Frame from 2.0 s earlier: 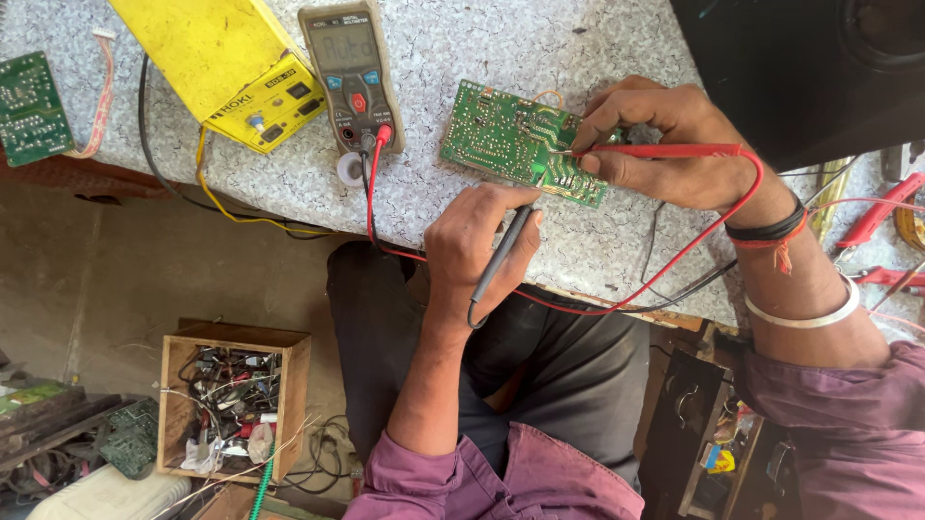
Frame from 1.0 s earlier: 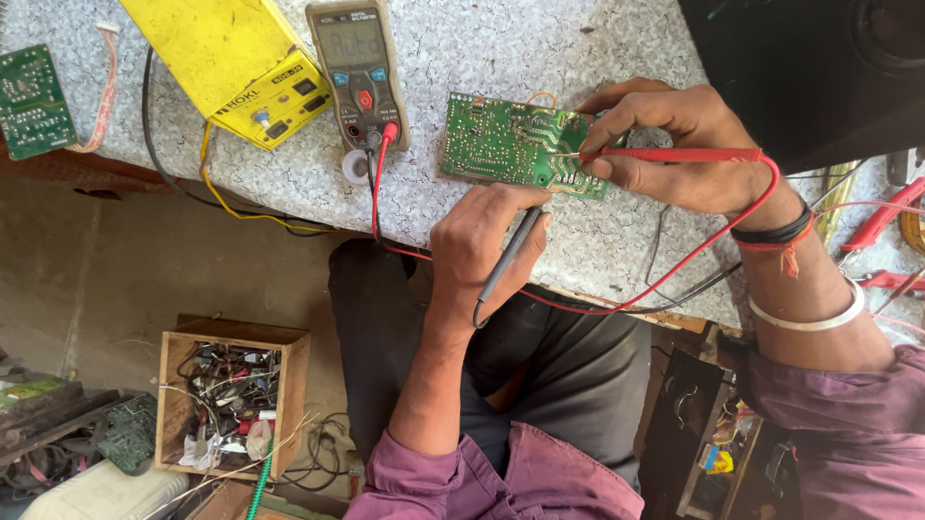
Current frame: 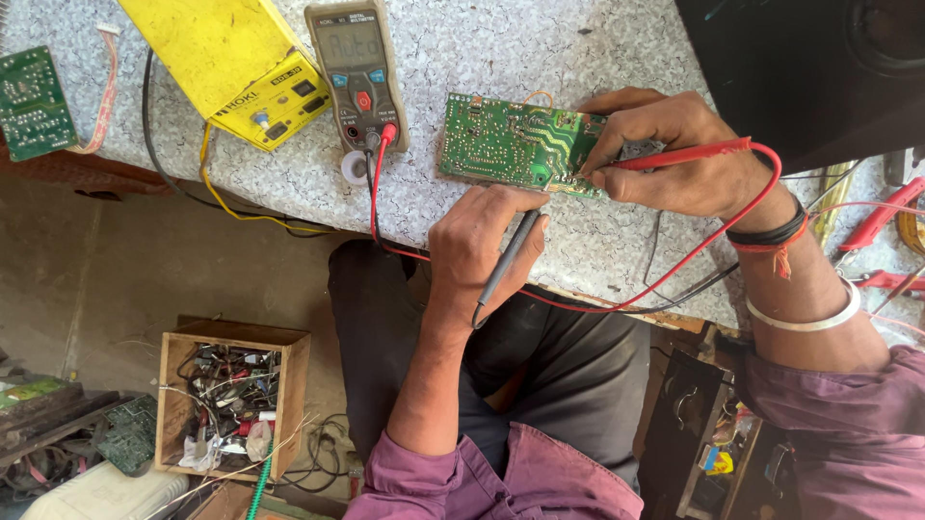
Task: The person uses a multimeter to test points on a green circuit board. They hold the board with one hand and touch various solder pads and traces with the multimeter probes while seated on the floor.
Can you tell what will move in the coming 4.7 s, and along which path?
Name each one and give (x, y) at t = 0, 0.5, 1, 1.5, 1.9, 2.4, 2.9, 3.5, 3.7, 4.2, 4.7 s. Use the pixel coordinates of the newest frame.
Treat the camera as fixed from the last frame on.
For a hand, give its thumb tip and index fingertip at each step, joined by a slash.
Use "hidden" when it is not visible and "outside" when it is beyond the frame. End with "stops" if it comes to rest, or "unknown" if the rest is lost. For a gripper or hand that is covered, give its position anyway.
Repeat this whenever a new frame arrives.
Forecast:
red multimeter probe: (673, 156) (672, 158) (672, 158) (672, 156) (670, 156) (677, 152) (678, 152) (680, 153) (680, 152) (694, 139) (696, 134)
right hand: (602, 189)/(596, 176) (602, 190)/(595, 172) (603, 187)/(593, 173) (600, 188)/(595, 172) (598, 190)/(594, 177) (609, 184)/(602, 175) (607, 186)/(601, 178) (609, 187)/(606, 181) (604, 189)/(603, 177) (621, 164)/(609, 164) (630, 161)/(612, 166)

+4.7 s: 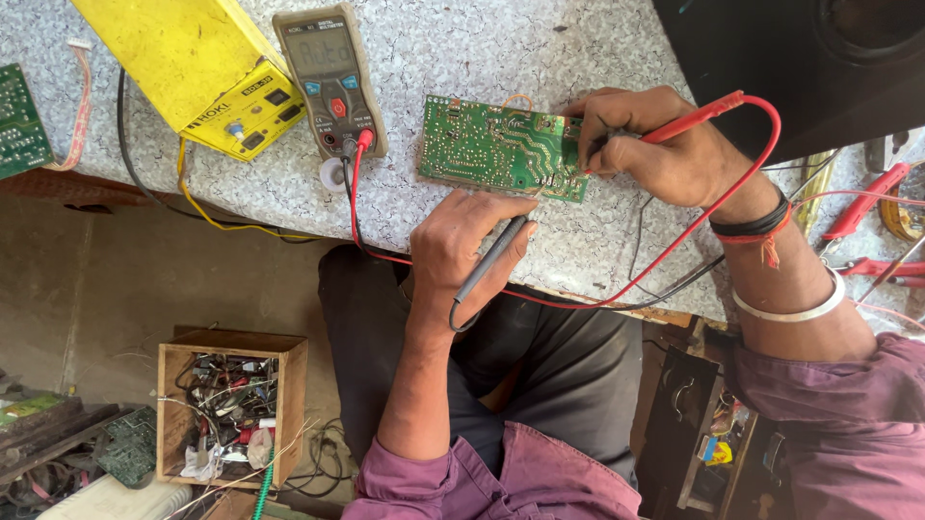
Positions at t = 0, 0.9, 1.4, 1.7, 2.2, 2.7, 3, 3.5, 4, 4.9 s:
red multimeter probe: (676, 127) (672, 130) (679, 126) (680, 122) (677, 123) (680, 125) (675, 129) (664, 138) (663, 139) (649, 148)
right hand: (611, 157)/(595, 162) (608, 160)/(593, 165) (612, 158)/(602, 164) (616, 160)/(607, 167) (615, 158)/(605, 166) (614, 156)/(597, 159) (606, 156)/(594, 162) (595, 168)/(581, 172) (587, 174)/(580, 176) (572, 182)/(569, 168)

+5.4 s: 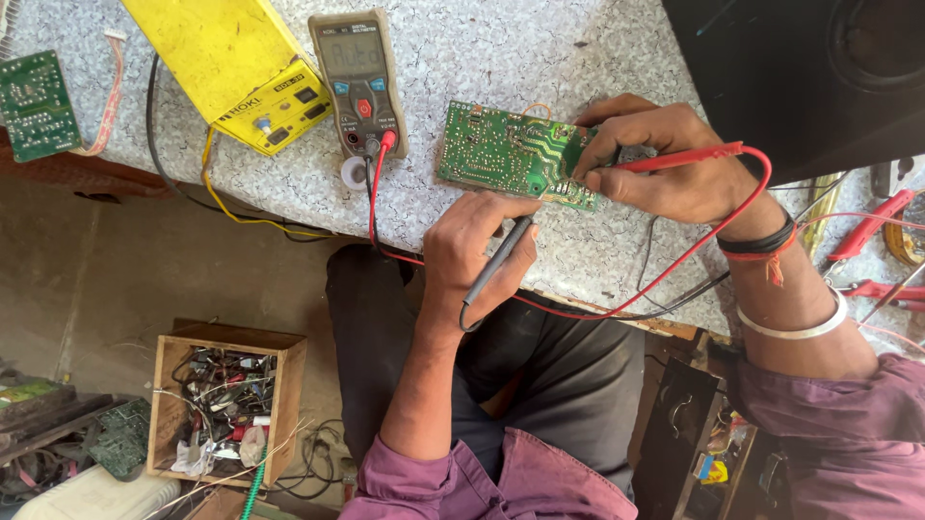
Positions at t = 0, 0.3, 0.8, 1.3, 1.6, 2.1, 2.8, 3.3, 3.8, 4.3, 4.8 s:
red multimeter probe: (668, 160) (659, 165) (660, 163) (641, 169) (633, 168) (630, 170) (630, 170) (629, 169) (632, 166) (664, 153) (664, 150)
left hand: (532, 226)/(531, 204) (533, 229)/(532, 207) (520, 215)/(513, 195) stops
right hand: (593, 189)/(586, 180) (588, 197)/(582, 183) (588, 197)/(584, 182) (586, 188)/(567, 169) (585, 187)/(572, 159) (585, 191)/(584, 166) (583, 190)/(589, 168) (585, 188)/(592, 169) (585, 184)/(589, 161) (613, 169)/(622, 160) (613, 165)/(618, 155)

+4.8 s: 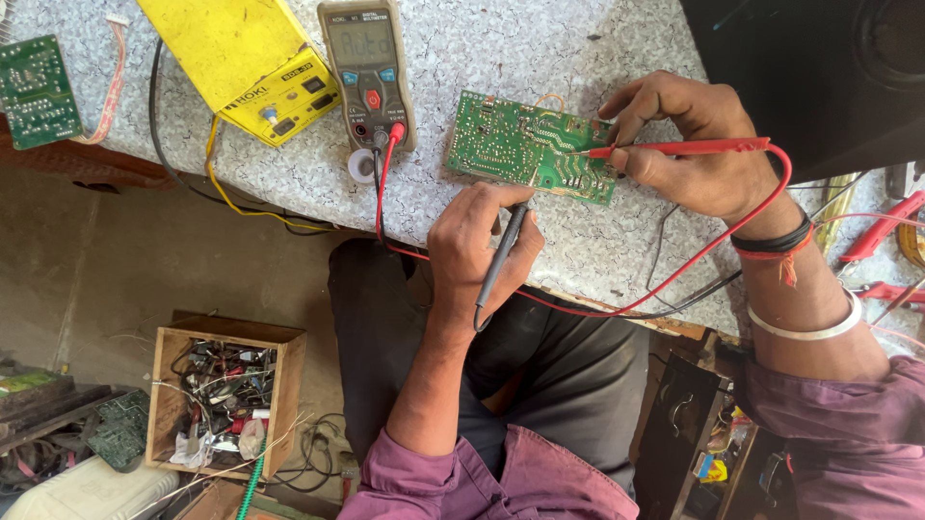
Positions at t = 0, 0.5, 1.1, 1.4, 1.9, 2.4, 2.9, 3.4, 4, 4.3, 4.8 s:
red multimeter probe: (676, 147) (682, 133) (689, 140) (689, 141) (690, 143) (675, 147) (659, 157) (648, 163) stops
right hand: (623, 162)/(628, 151) (632, 138)/(635, 126) (627, 146)/(641, 137) (625, 145)/(640, 138) (625, 151)/(641, 142) (617, 159)/(621, 148) (602, 181)/(609, 157) (601, 192)/(598, 162) stops

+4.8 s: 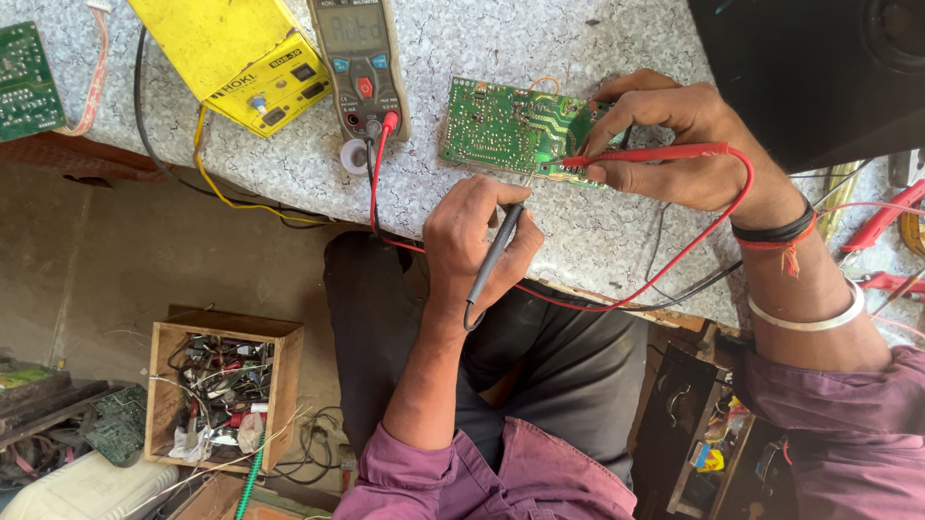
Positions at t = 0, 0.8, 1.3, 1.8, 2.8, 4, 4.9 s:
black multimeter probe: (494, 251) (495, 252) (494, 252) (495, 250) (495, 229) (498, 222) (497, 217)
left hand: (527, 211)/(520, 195) (527, 211)/(520, 195) (526, 212)/(518, 195) (526, 208)/(518, 191) (523, 189)/(513, 156) (514, 197)/(515, 149) (521, 183)/(511, 146)

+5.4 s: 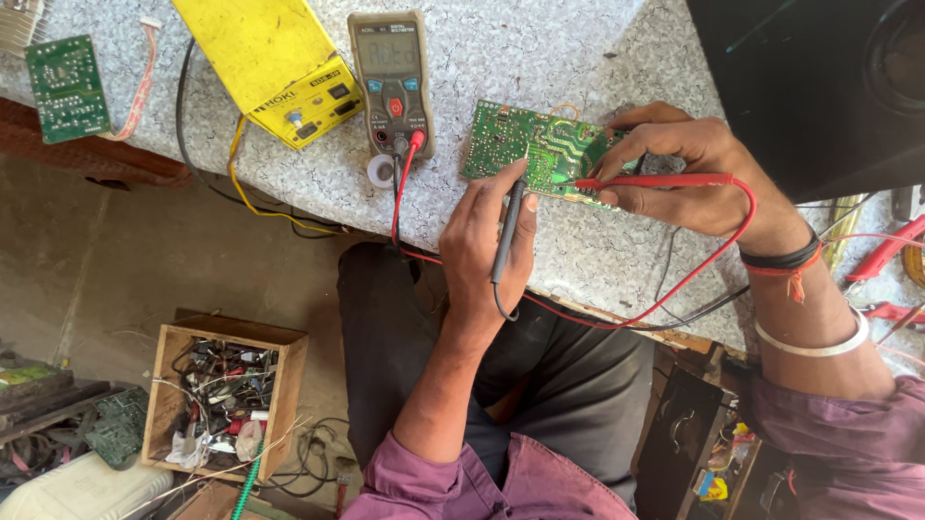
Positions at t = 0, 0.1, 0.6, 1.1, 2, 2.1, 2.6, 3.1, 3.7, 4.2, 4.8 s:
red multimeter probe: (655, 181) (654, 180) (657, 180) (658, 177) (659, 161) (647, 161) (628, 160) (625, 160) (623, 161) (635, 154) (663, 161)
right hand: (610, 207)/(603, 180) (610, 208)/(604, 181) (615, 208)/(605, 179) (614, 200)/(611, 175) (623, 176)/(631, 160) (620, 179)/(617, 156) (616, 180)/(598, 150) (613, 182)/(596, 149) (611, 183)/(592, 150) (620, 170)/(604, 143) (624, 171)/(627, 151)

